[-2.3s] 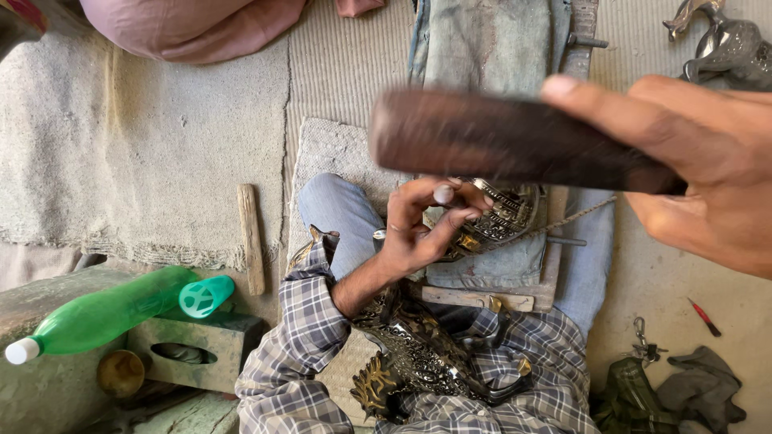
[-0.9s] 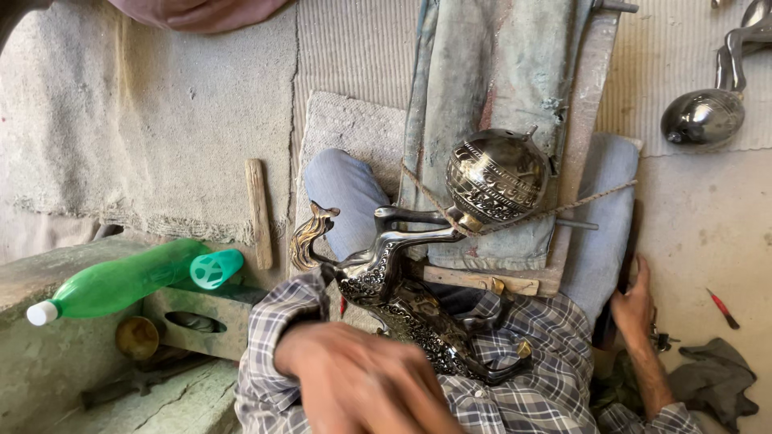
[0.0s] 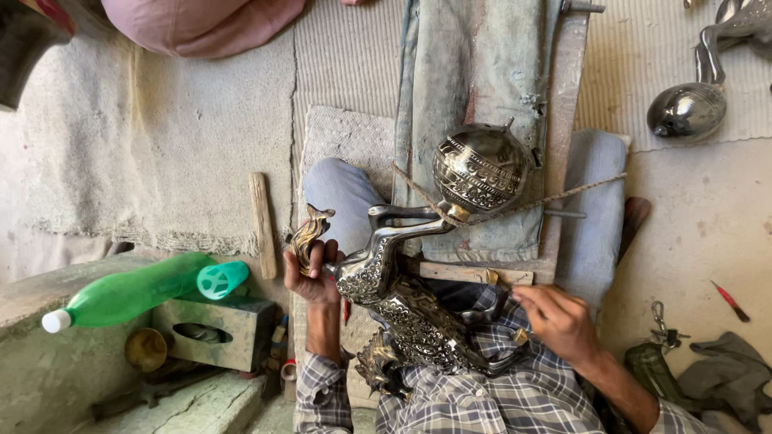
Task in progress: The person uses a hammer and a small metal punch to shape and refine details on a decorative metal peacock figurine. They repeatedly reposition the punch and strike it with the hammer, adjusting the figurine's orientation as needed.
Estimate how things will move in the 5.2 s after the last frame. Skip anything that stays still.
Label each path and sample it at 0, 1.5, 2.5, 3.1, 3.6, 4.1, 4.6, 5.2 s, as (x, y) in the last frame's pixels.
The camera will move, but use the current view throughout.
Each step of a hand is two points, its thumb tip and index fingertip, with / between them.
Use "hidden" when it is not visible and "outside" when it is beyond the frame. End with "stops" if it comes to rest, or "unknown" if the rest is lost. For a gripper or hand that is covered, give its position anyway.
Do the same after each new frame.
dark wooden hammer bat: (630, 231) (630, 231) (630, 231) (620, 244) (679, 225) (601, 230) (576, 230) (612, 214)
metal punch with red band: hidden (245, 259) hidden (483, 167) (486, 190) hidden hidden hidden
engraved metal animal figurine on ball: (404, 265) (370, 256) (389, 274) (401, 289) stops
left hand: (271, 240)/(309, 214) (228, 232)/(246, 196) (334, 154)/(378, 147) (496, 185)/(503, 154) (487, 201)/(491, 173) (471, 185)/(471, 171) (464, 204)/(476, 168) (477, 194)/(487, 177)
right hand: (514, 287)/(511, 281) (476, 338)/(460, 310) (460, 286)/(432, 272) (608, 244)/(618, 212) (667, 232)/(682, 198) (619, 234)/(655, 214) (628, 205)/(600, 221) (645, 225)/(658, 207)

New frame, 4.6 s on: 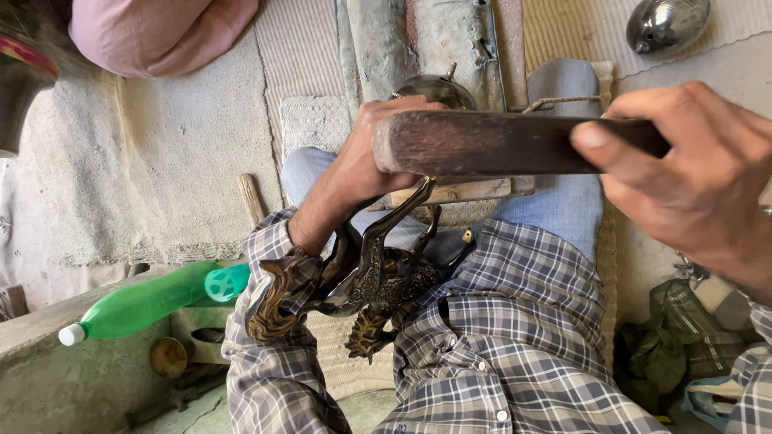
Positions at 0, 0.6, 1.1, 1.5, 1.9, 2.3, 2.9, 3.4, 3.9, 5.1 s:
dark wooden hammer bat: (525, 142) (568, 122) (563, 136) (566, 141) (579, 126) (603, 123) (694, 118) (610, 134) (698, 114) (739, 114)
metal punch with red band: hidden hidden hidden hidden hidden (473, 139) (484, 148) (486, 150) (490, 150) (495, 130)
left hand: (444, 163)/(447, 122) (456, 151)/(460, 129) (454, 150)/(468, 133) (462, 149)/(474, 130) (465, 146)/(480, 129) (466, 148)/(472, 130) (475, 157)/(491, 136) (474, 156)/(480, 139) (480, 156)/(499, 132) (489, 143)/(509, 107)
right hand: (614, 128)/(573, 142) (639, 147)/(632, 114) (649, 152)/(631, 115) (664, 144)/(635, 106) (668, 145)/(646, 95) (680, 136)/(674, 86) (678, 153)/(690, 117) (661, 144)/(655, 128) (664, 148)/(656, 133) (686, 138)/(690, 109)

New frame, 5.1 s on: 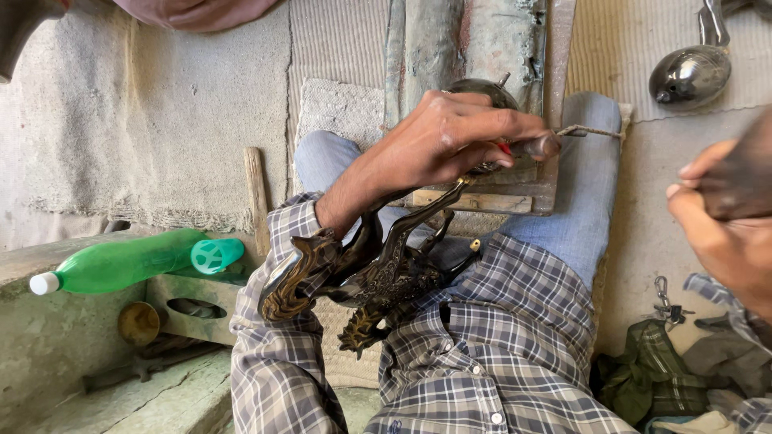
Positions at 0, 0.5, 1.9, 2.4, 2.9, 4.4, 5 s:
dark wooden hammer bat: (741, 175) (682, 208) (641, 177) (743, 194) (684, 170) (632, 167) (645, 171)
metal punch with red band: (519, 148) (530, 127) (531, 159) (540, 160) (541, 156) (515, 154) (517, 155)
left hand: (509, 160)/(538, 129) (528, 152)/(565, 111) (519, 170)/(556, 151) (522, 168)/(567, 142) (526, 165)/(570, 140) (503, 159)/(539, 138) (506, 159)/(542, 140)
right hand: (684, 188)/(695, 162) (605, 206)/(698, 177) (656, 207)/(714, 170) (680, 203)/(706, 175) (693, 196)/(745, 158) (688, 192)/(707, 152) (703, 196)/(713, 159)

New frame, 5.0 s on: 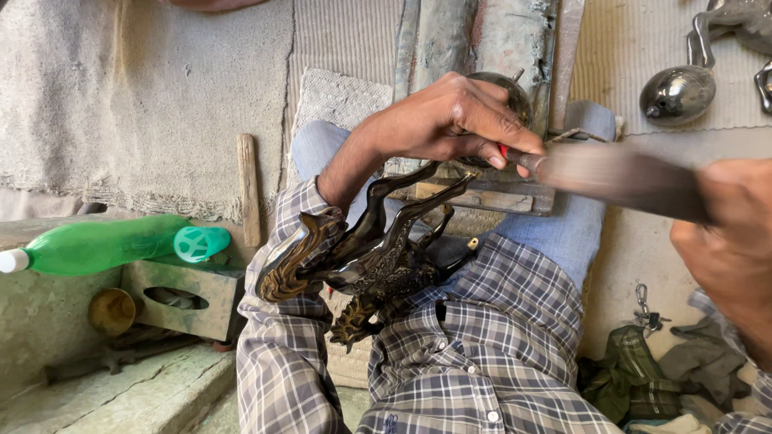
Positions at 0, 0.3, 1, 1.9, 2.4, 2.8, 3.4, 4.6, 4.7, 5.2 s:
dark wooden hammer bat: (633, 181) (681, 173) (745, 205) (598, 217) (585, 219) (608, 220) (656, 194) (640, 196) (623, 199) (617, 194)
metal punch with red band: (516, 157) (518, 156) (520, 148) (488, 116) (495, 135) (508, 155) (518, 157) (515, 166) stops
left hand: (505, 161)/(542, 143) (504, 160)/(544, 142) (509, 159)/(549, 131) (491, 139)/(503, 97) (487, 157)/(526, 108) (493, 174)/(542, 140) (503, 174)/(557, 144) (500, 181)/(553, 156) stops
right hand: (685, 208)/(699, 172) (682, 212)/(698, 186) (685, 216)/(696, 196) (532, 232)/(545, 234) (531, 254)/(552, 248) (545, 245)/(579, 233) (582, 230)/(623, 205) (589, 220)/(646, 185) (591, 214)/(655, 183) (597, 219)/(646, 185)

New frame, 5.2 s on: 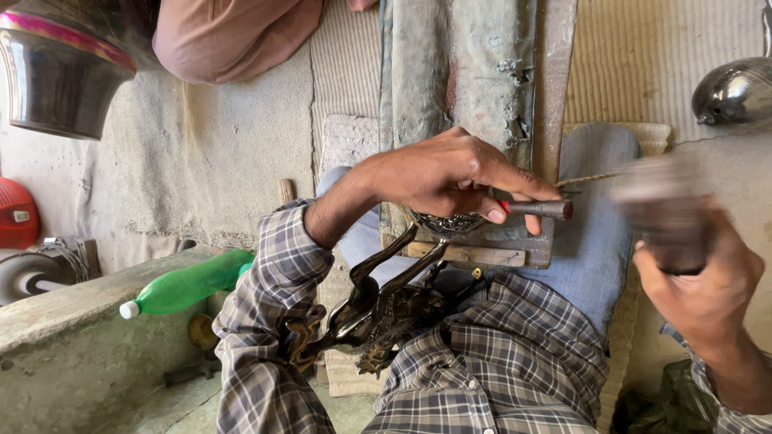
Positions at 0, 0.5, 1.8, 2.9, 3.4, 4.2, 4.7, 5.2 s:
dark wooden hammer bat: (666, 215) (636, 201) (702, 188) (744, 194) (655, 186) (730, 213) outside (708, 132)
metal punch with red band: (520, 207) (530, 195) (512, 197) (523, 196) (529, 188) (503, 156) (518, 168) (519, 170)
left hand: (505, 217)/(559, 197) (512, 210)/(550, 192) (500, 215)/(554, 184) (510, 210)/(561, 189) (515, 202)/(565, 172) (504, 187)/(537, 131) (507, 190)/(552, 146) (507, 189)/(554, 152)
right hand: (645, 240)/(697, 209) (636, 241)/(675, 213) (633, 233)/(729, 183) (664, 217)/(691, 201) (670, 228)/(709, 190) (626, 236)/(711, 206) (712, 242)/(755, 238) (672, 200)/(759, 124)

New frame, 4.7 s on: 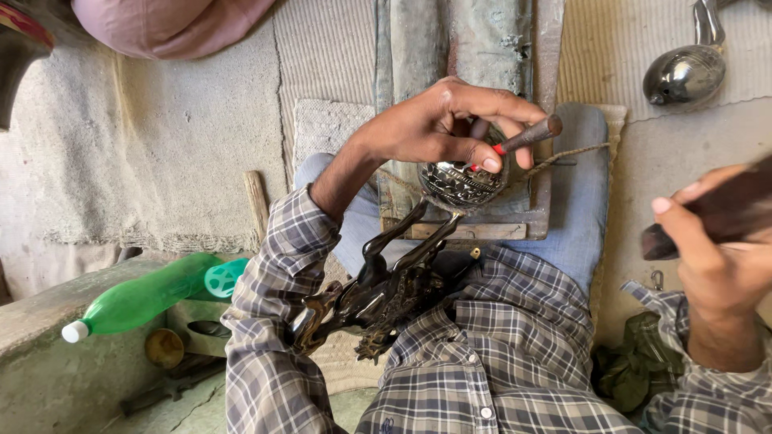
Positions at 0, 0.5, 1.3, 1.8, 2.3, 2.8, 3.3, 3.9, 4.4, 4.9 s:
dark wooden hammer bat: (718, 211) (674, 105) (604, 124) (690, 99) (726, 118) (714, 171) (671, 123) (314, 392) (318, 313) (371, 271)
metal punch with red band: (510, 145) (511, 147) (507, 149) (513, 148) (520, 139) (524, 147) (520, 150) (414, 27) (445, 21) (523, 129)
engraved metal animal figurine on ball: (399, 272) (399, 272) (399, 272) (399, 272) (399, 272) (399, 272) (399, 272) (409, 272) (418, 284) (428, 282)
left hand: (498, 167)/(544, 121) (498, 166)/(546, 127) (496, 167)/(537, 147) (502, 165)/(547, 133) (507, 163)/(557, 118) (509, 165)/(562, 130) (509, 165)/(562, 133) (423, 48)/outside (444, 41)/outside (517, 143)/(562, 115)
right hand: (667, 206)/(702, 199) (639, 169)/(724, 93) (645, 172)/(698, 91) (642, 166)/(680, 116) (644, 171)/(680, 153) (658, 178)/(686, 178) (631, 173)/(677, 123) (377, 397)/(344, 352) (342, 397)/(325, 342) (395, 370)/(378, 317)

